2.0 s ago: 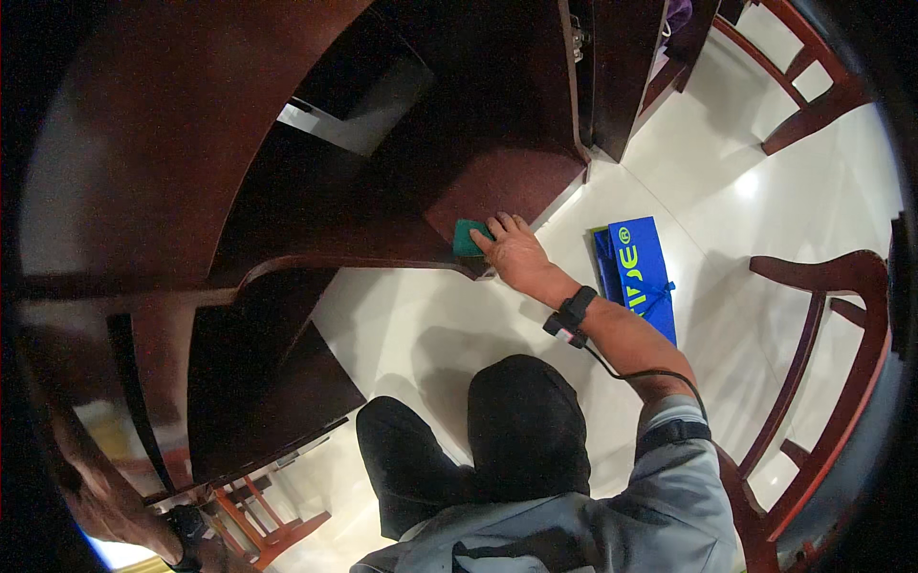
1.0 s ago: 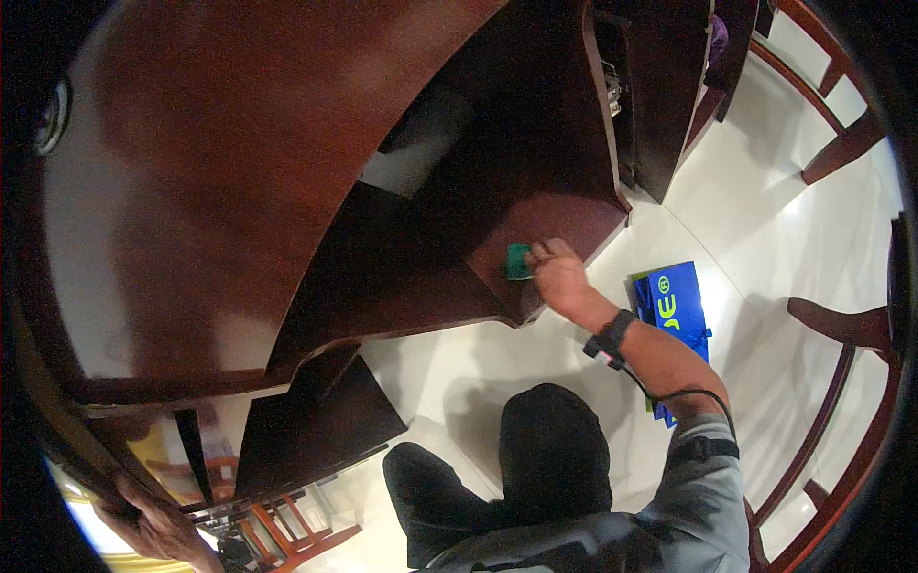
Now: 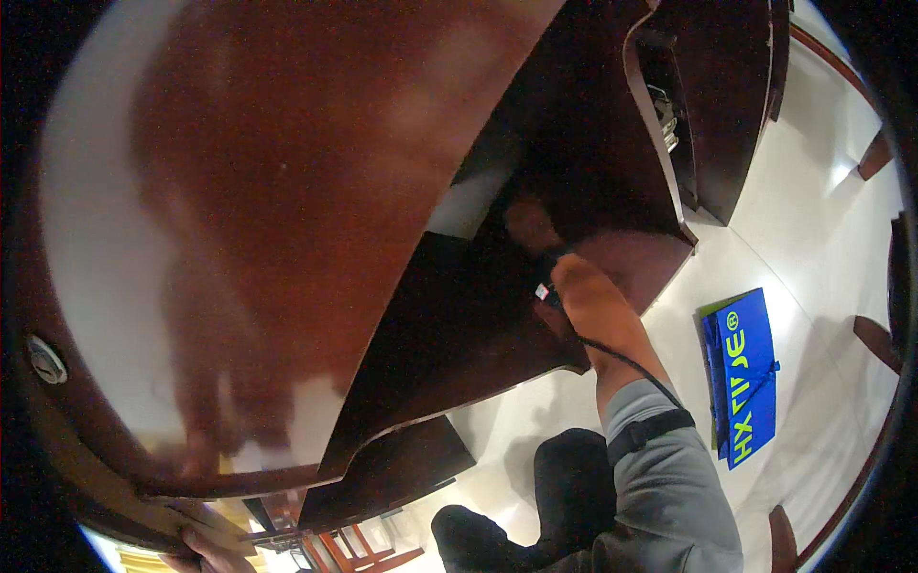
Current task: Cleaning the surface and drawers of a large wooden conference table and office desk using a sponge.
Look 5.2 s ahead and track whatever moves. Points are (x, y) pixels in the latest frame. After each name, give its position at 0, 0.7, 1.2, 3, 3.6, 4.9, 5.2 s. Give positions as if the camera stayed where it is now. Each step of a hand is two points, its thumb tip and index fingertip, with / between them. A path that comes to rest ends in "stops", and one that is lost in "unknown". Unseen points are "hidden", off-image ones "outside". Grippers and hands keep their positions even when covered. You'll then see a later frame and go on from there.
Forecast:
yellow and green sponge: hidden hidden (405, 317) hidden (584, 235) (665, 153) (589, 193)
left hand: (187, 534)/(168, 535) (182, 527)/(157, 522) (178, 522)/(164, 519) (187, 516)/(161, 511) (192, 511)/(163, 503) (190, 508)/(158, 500) (188, 507)/(155, 498)
right hand: (511, 214)/(512, 208) (420, 249)/(412, 226) (422, 336)/(405, 305) (443, 263)/(437, 250) (587, 227)/(583, 224) (683, 173)/(652, 123) (595, 194)/(586, 183)

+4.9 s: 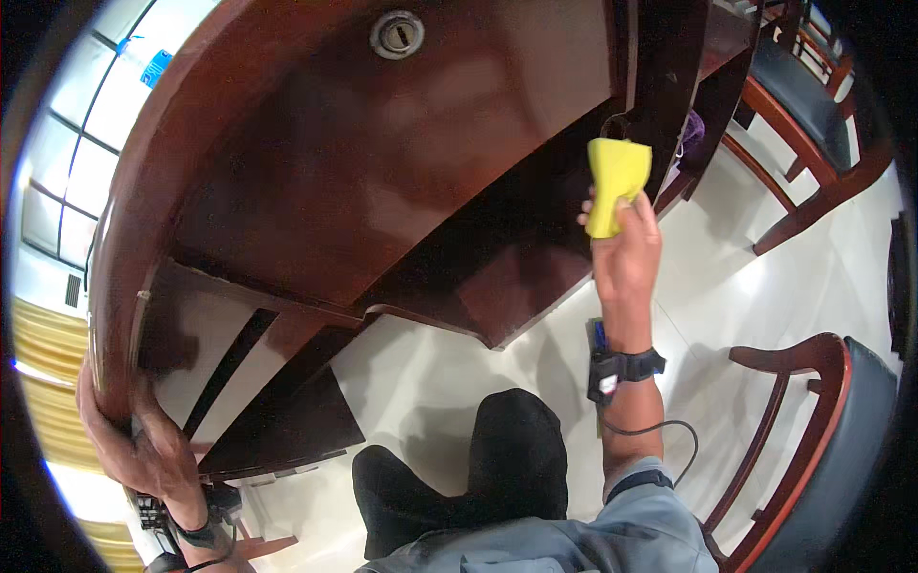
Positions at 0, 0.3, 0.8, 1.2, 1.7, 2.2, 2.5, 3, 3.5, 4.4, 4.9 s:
yellow and green sponge: (615, 182) (543, 208) (544, 212) hidden hidden hidden hidden hidden (626, 157) (535, 275) (527, 305)
left hand: (124, 377)/(89, 354) (121, 376)/(85, 354) (122, 370)/(95, 359) (110, 386)/(78, 380) (111, 387)/(78, 378) (119, 395)/(87, 382) (119, 402)/(87, 391) (123, 392)/(87, 371) (124, 371)/(86, 351) (129, 373)/(99, 347) (120, 378)/(97, 353)
right hand: (623, 193)/(613, 166) (548, 209)/(543, 201) (552, 198)/(550, 195) (485, 130)/(481, 119) (500, 133)/(495, 123) (512, 182)/(512, 183) (490, 153)/(488, 152) (516, 111)/(504, 100) (639, 176)/(628, 150) (529, 302)/(530, 285) (539, 326)/(532, 312)

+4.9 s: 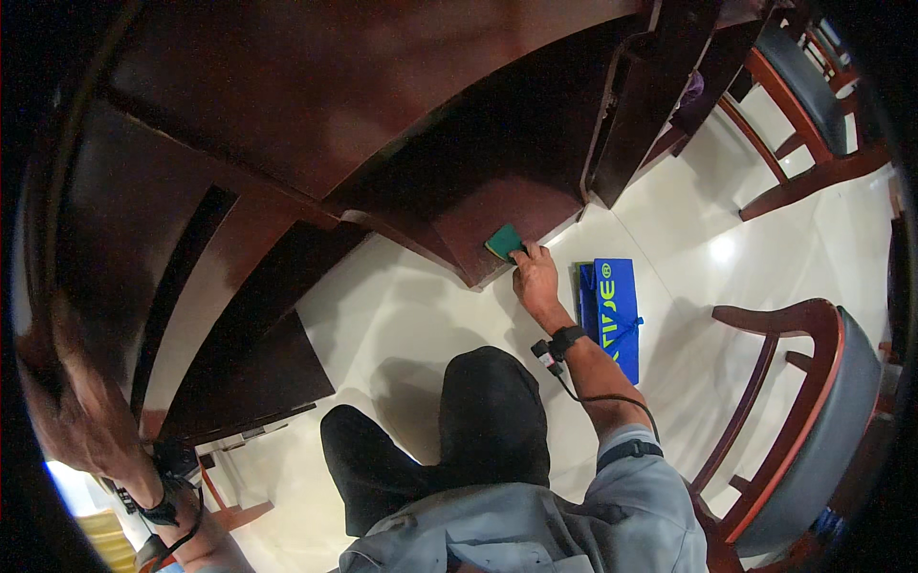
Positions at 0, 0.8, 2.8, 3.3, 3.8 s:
yellow and green sponge: (506, 244) (582, 227) (605, 341) (623, 343) (640, 324)
blue bag with lime lettering: (610, 319) (610, 319) (605, 334) (621, 334) (562, 339)
right hand: (519, 266)/(511, 251) (566, 229)/(576, 219) (607, 347)/(620, 334) (630, 348)/(636, 343) (645, 326)/(649, 313)

